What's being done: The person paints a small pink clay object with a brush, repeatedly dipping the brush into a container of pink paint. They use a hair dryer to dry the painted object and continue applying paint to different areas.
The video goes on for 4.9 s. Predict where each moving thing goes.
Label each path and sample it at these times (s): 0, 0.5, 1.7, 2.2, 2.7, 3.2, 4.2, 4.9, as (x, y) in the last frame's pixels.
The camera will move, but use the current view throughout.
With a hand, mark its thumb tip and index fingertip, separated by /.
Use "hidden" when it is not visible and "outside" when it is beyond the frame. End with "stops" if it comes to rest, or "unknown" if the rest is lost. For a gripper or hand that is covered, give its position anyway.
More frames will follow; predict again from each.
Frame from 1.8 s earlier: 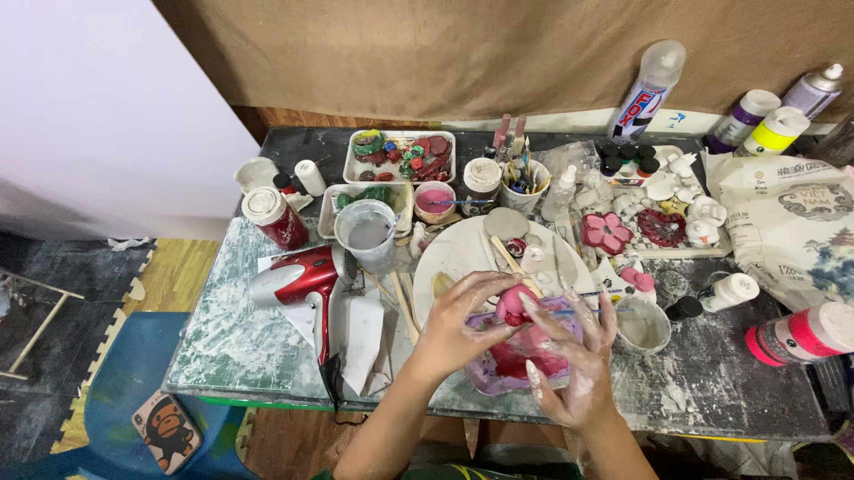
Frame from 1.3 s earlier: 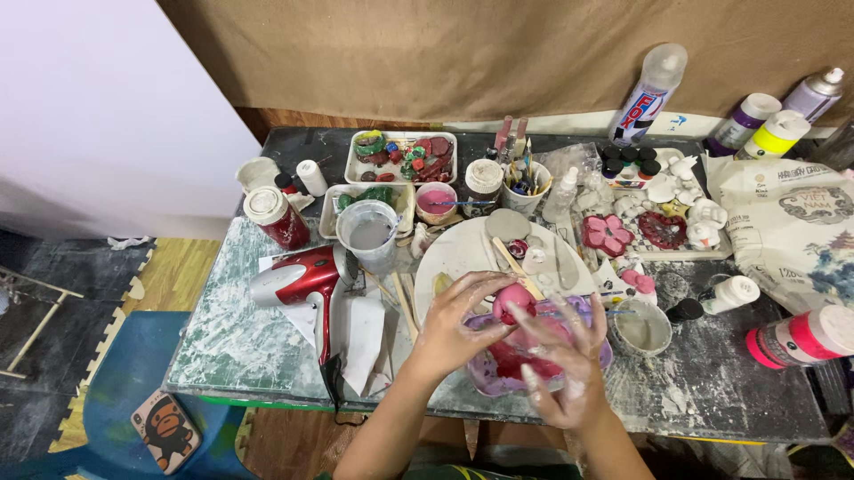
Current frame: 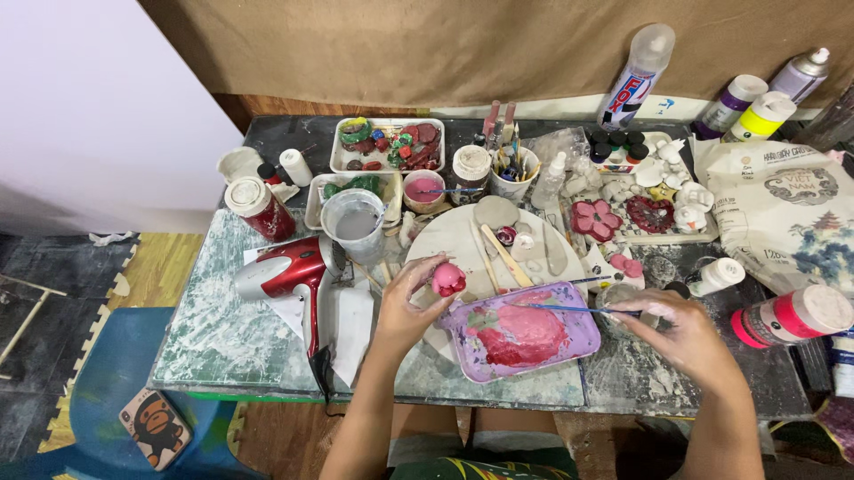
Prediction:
small pink clay figure: (448, 279) (467, 288) (491, 300) (502, 309) (503, 310) (505, 312) (504, 313) (490, 291)
blue-handled paintbrush: (584, 309) (604, 319) (643, 335) (622, 339) (624, 351) (624, 356) stops
left hand: (454, 299)/(444, 256) (472, 305)/(465, 265) (492, 322)/(488, 275) (500, 334)/(497, 279) (503, 334)/(498, 281) (499, 336)/(499, 282) (498, 335)/(500, 284) (493, 309)/(484, 264)
right hand: (625, 325)/(617, 306) (616, 322)/(607, 314) (677, 334)/(666, 351) (649, 339)/(659, 337) (645, 352)/(652, 353) (646, 357)/(662, 356) (640, 361)/(656, 357) (640, 364)/(638, 367)

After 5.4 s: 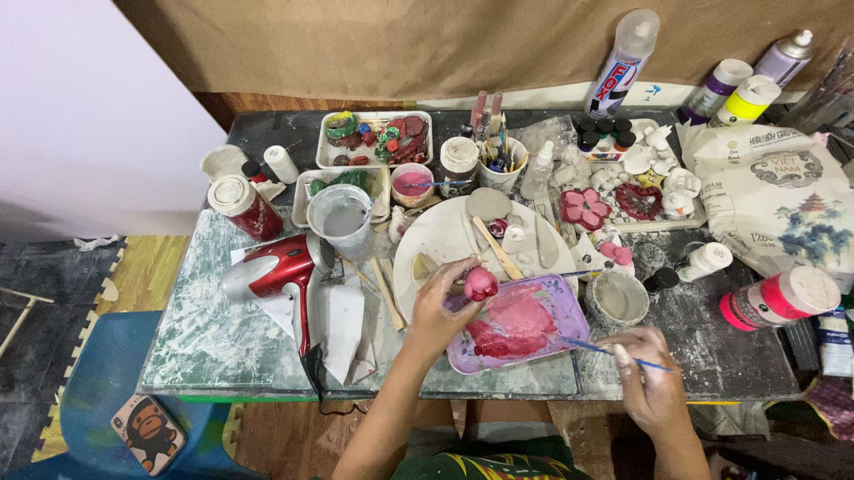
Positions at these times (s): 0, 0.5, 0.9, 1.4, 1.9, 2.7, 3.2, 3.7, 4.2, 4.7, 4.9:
small pink clay figure: (480, 284) (480, 285) (481, 284) (481, 285) (481, 285) (488, 292) (500, 297) stops
blue-handled paintbrush: (611, 352) (611, 350) (615, 352) (614, 340) (597, 334) (641, 320) (606, 315) (602, 325) (605, 329) (614, 330) (624, 329)
left hand: (483, 304)/(475, 259) (482, 302)/(476, 259) (482, 303)/(475, 258) (483, 302)/(474, 259) (482, 303)/(476, 258) (485, 313)/(483, 265) (497, 318)/(495, 271) stops
right hand: (619, 348)/(621, 353) (623, 350)/(624, 354) (628, 348)/(627, 353) (630, 343)/(624, 344) (611, 334)/(609, 334) (662, 318)/(665, 316) (620, 305)/(628, 311) (614, 313)/(625, 319) (628, 320)/(634, 324) (633, 323)/(645, 326) (642, 322)/(653, 324)

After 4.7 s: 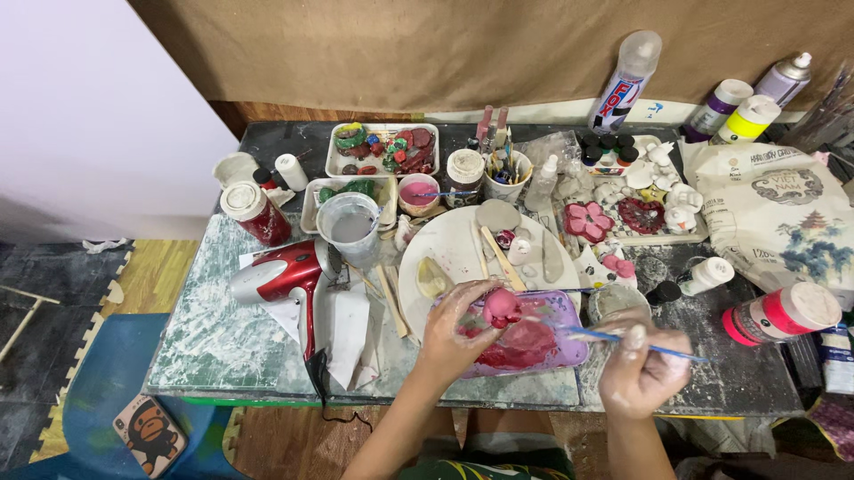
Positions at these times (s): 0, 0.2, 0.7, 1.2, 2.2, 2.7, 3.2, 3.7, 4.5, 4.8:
blue-handled paintbrush: (614, 339) (623, 338) (608, 337) (605, 338) (625, 343) (632, 341) (616, 361) (620, 356) (599, 350) (603, 353)
left hand: (500, 327)/(493, 281) (501, 328)/(494, 282) (500, 327)/(494, 282) (497, 333)/(499, 282) (495, 334)/(470, 272) (497, 330)/(463, 268) (499, 331)/(466, 264) stops
right hand: (633, 331)/(644, 335) (641, 331)/(652, 332) (630, 325)/(632, 331) (625, 331)/(629, 332) (648, 337)/(652, 334) (657, 339)/(663, 338) (634, 364)/(640, 362) (639, 353)/(648, 345) (610, 357)/(629, 356) (616, 353)/(630, 350)

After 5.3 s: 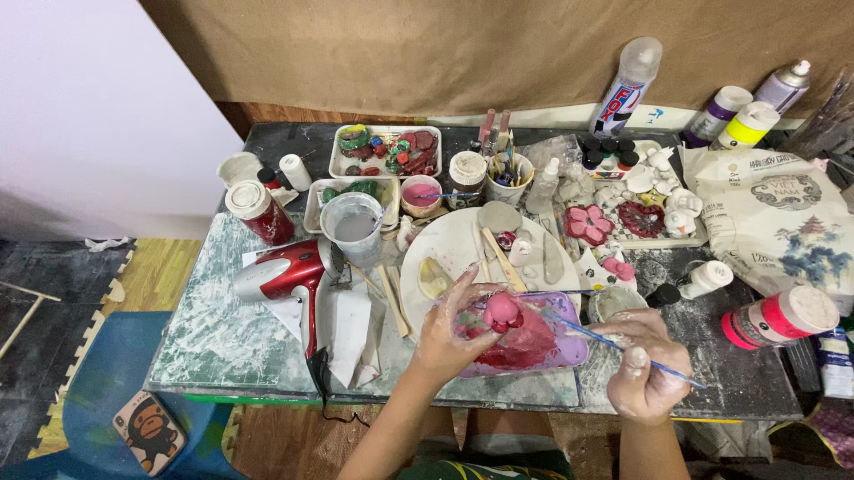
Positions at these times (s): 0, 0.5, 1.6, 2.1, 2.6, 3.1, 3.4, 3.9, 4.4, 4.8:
blue-handled paintbrush: (617, 347) (616, 344) (608, 355) (616, 353) (598, 354) (617, 357) (600, 354) (618, 359) (612, 362) (638, 359)
left hand: (500, 331)/(474, 263) (501, 331)/(473, 264) (498, 330)/(473, 267) (498, 329)/(472, 263) (494, 331)/(470, 265) (494, 330)/(469, 265) (496, 331)/(468, 265) (496, 333)/(461, 260) (495, 335)/(456, 258) (493, 338)/(453, 259)
right hand: (632, 352)/(645, 345) (635, 351)/(646, 345) (618, 358)/(625, 352) (623, 350)/(629, 350) (612, 359)/(622, 354) (639, 362)/(640, 350) (619, 351)/(629, 352) (641, 367)/(649, 361) (631, 367)/(637, 357) (663, 365)/(664, 358)

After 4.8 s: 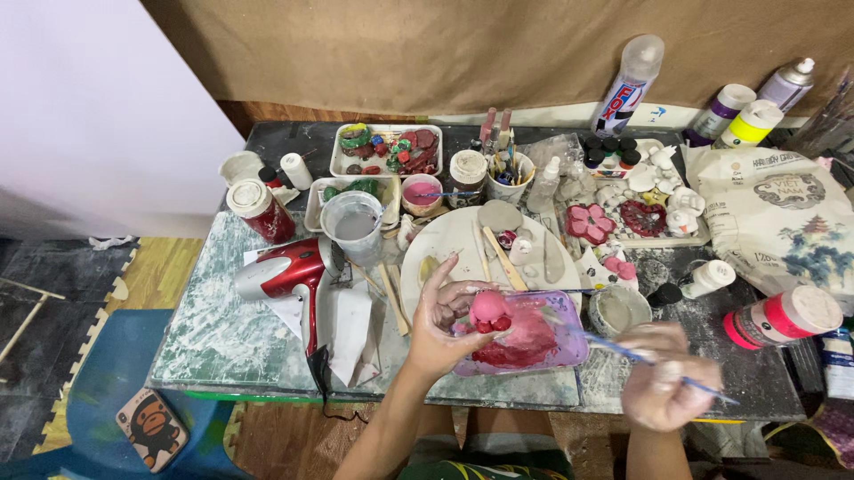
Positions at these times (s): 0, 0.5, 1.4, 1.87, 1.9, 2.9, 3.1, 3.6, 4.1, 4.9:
small pink clay figure: (488, 311) (497, 309) (504, 301) (504, 301) (504, 302) (500, 296) (502, 296) (519, 294) (524, 290) (545, 291)
blue-handled paintbrush: (638, 357) (653, 328) (599, 383) (574, 365) (577, 368) (565, 363) (595, 343) (652, 273) (589, 262) (683, 289)
left hand: (493, 335)/(453, 256) (491, 332)/(475, 278) (497, 321)/(482, 273) (495, 321)/(483, 264) (495, 321)/(484, 264) (497, 325)/(485, 247) (502, 324)/(491, 243) (513, 319)/(521, 241) (521, 315)/(534, 230) (545, 309)/(543, 257)
right hand: (663, 363)/(665, 356) (670, 329)/(674, 335) (611, 389)/(617, 391) (587, 366)/(597, 368) (589, 366)/(599, 368) (573, 373)/(573, 363) (606, 348)/(613, 343) (670, 255)/(671, 272) (601, 251)/(596, 252) (721, 270)/(714, 278)

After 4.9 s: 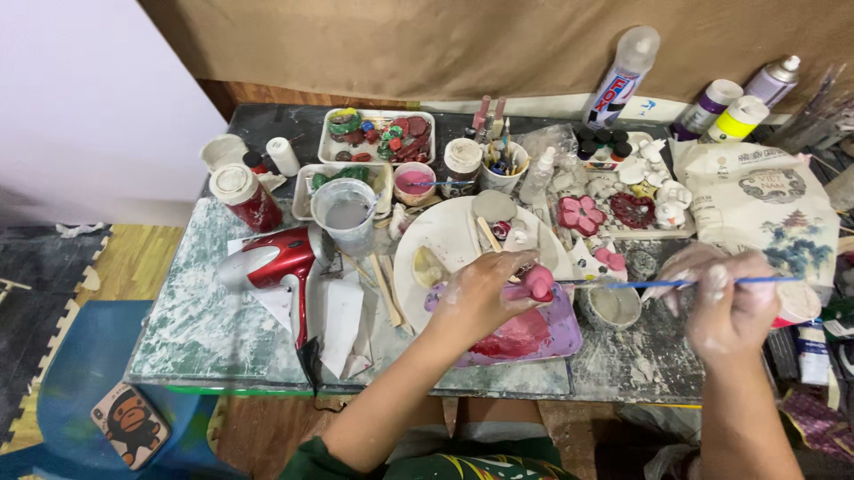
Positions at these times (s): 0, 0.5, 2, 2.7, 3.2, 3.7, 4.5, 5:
blue-handled paintbrush: (674, 283) (664, 290) (643, 298) (630, 321) (622, 345) (618, 346) (617, 340) (623, 336)
left hand: (537, 301)/(537, 249) (539, 311)/(550, 249) (527, 308)/(522, 246) (530, 310)/(525, 249) (529, 308)/(524, 249) (528, 308)/(520, 249) stops
right hand: (713, 264)/(704, 272) (667, 277)/(672, 287) (650, 288)/(654, 291) (627, 322)/(630, 324) (596, 341)/(615, 335) (590, 349)/(610, 340) (605, 333)/(616, 332) (613, 326)/(619, 327)

